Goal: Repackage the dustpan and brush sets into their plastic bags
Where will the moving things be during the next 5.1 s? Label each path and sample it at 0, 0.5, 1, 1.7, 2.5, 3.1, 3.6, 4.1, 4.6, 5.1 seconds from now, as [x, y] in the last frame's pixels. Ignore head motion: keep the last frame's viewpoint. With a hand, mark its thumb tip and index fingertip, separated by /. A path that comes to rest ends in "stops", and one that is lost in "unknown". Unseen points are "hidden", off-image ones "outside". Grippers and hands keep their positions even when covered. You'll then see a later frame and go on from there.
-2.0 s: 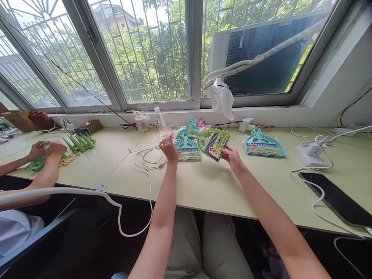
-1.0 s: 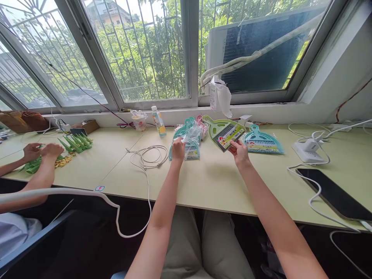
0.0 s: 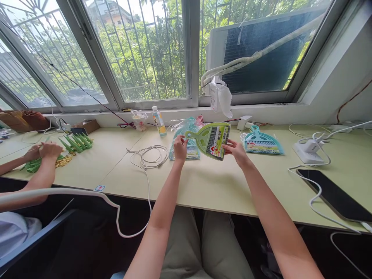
green dustpan and brush set: [212, 140] [205, 143] [207, 140] [212, 136] [214, 136] [219, 137] [218, 136] stops
clear plastic bag: [181, 130] [187, 131] [192, 130] [208, 131] [213, 133] [219, 135] stops
left hand: [187, 139]/[186, 138] [193, 140]/[194, 139] [186, 136]/[183, 131] [206, 145]/[207, 140] [212, 149]/[207, 142] [217, 152]/[211, 145] [216, 151]/[209, 143] [221, 156]/[217, 148] [214, 146]/[210, 141] [211, 145]/[206, 139]
right hand: [220, 145]/[221, 141] [213, 148]/[212, 145] [215, 146]/[215, 143] [216, 144]/[217, 143] [217, 145]/[220, 144] [228, 141]/[225, 144] [226, 140]/[222, 142] [222, 141]/[224, 142] stops

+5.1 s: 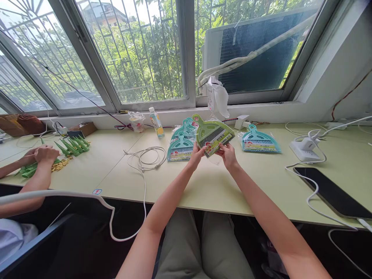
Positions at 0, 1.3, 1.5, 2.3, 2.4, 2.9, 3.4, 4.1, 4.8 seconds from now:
green dustpan and brush set: [213, 136] [212, 136] [212, 136] [201, 138] [205, 139] [209, 139] [209, 140] [211, 139] [213, 136]
clear plastic bag: [213, 136] [212, 136] [212, 137] [201, 139] [205, 140] [209, 139] [209, 141] [211, 140] [213, 137]
left hand: [208, 145]/[204, 139] [210, 147]/[203, 141] [212, 148]/[205, 143] [195, 147]/[190, 144] [197, 148]/[192, 145] [203, 151]/[201, 143] [205, 155]/[203, 146] [207, 154]/[202, 140] [203, 143]/[205, 142]
right hand: [219, 142]/[220, 141] [216, 144]/[217, 143] [216, 143]/[217, 143] [224, 141]/[222, 140] [223, 141]/[222, 142] [226, 139]/[225, 139] stops

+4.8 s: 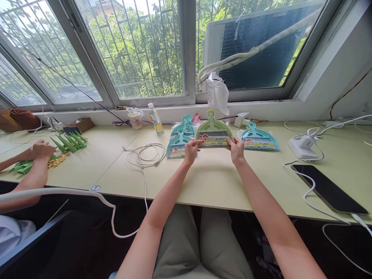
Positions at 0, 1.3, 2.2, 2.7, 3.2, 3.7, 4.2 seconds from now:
green dustpan and brush set: [213, 133] [207, 136] [266, 136] [260, 139] stops
clear plastic bag: [213, 134] [207, 137] [266, 137] [260, 140] stops
right hand: [227, 138]/[227, 138] [216, 143]/[216, 139] [279, 142]/[283, 140] [271, 140]/[277, 142] [253, 139]/[253, 143] [255, 143]/[253, 145] [248, 145]/[251, 146]

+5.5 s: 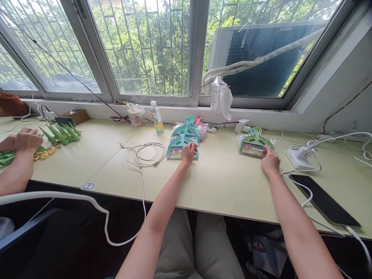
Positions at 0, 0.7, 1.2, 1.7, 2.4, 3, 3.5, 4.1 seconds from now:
left hand: [194, 143]/[197, 148] [195, 143]/[198, 149] [195, 144]/[198, 149] [200, 146]/[202, 151] [245, 154]/[247, 149] [241, 144]/[240, 142] [237, 142]/[240, 134] [251, 152]/[256, 151]
right hand: [266, 157]/[263, 147] [257, 153]/[256, 153] [251, 154]/[250, 151] [252, 155]/[244, 150] unknown

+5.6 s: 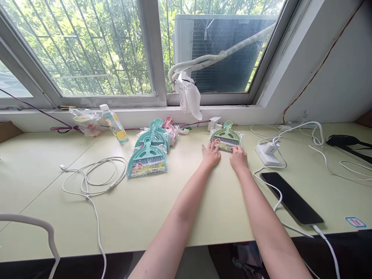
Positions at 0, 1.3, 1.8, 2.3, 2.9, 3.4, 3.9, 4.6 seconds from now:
teal dustpan: [147, 160] [147, 160] [148, 159] [151, 152] [152, 151] [159, 154] [167, 159] [157, 178]
teal hand brush: [147, 160] [147, 160] [149, 160] [153, 154] [153, 152] [161, 154] [168, 160] [161, 177]
clear plastic bag: [147, 161] [147, 161] [149, 162] [153, 155] [153, 154] [160, 159] [158, 162] [133, 160]
colorful paper label: [148, 167] [148, 167] [150, 168] [156, 164] [156, 160] [164, 166] [171, 169] [168, 181]
left hand: [220, 153]/[219, 145] [187, 162]/[192, 155] [125, 162]/[130, 168] [139, 156]/[144, 154] [142, 156]/[146, 153] [153, 169]/[155, 159] [147, 157]/[155, 163] [129, 153]/[133, 150]
right hand: [234, 153]/[231, 149] [218, 153]/[215, 154] [165, 166]/[164, 168] [174, 160]/[173, 155] [163, 169]/[163, 171] [170, 162]/[171, 162] [173, 160]/[178, 159] [167, 170]/[169, 165]

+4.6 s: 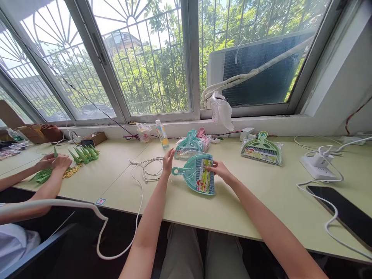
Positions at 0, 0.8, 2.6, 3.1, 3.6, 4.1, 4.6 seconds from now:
teal dustpan: [195, 173] [214, 158] [199, 162] [199, 162] [202, 159] [203, 161] hidden
teal hand brush: [198, 173] [215, 158] [200, 163] [200, 164] [204, 159] [206, 159] [205, 170]
clear plastic bag: [177, 157] [153, 162] [156, 168] stops
colorful paper label: [204, 176] [219, 162] [232, 163] [236, 166] stops
left hand: [175, 152]/[177, 150] [152, 160]/[138, 164] [188, 156]/[190, 162] [190, 158]/[192, 158] [202, 168]/[200, 160] [202, 168]/[202, 159] unknown
right hand: [203, 167]/[204, 164] [220, 156]/[224, 156] [231, 167]/[226, 163] [214, 159]/[211, 156] [203, 163]/[206, 163] stops

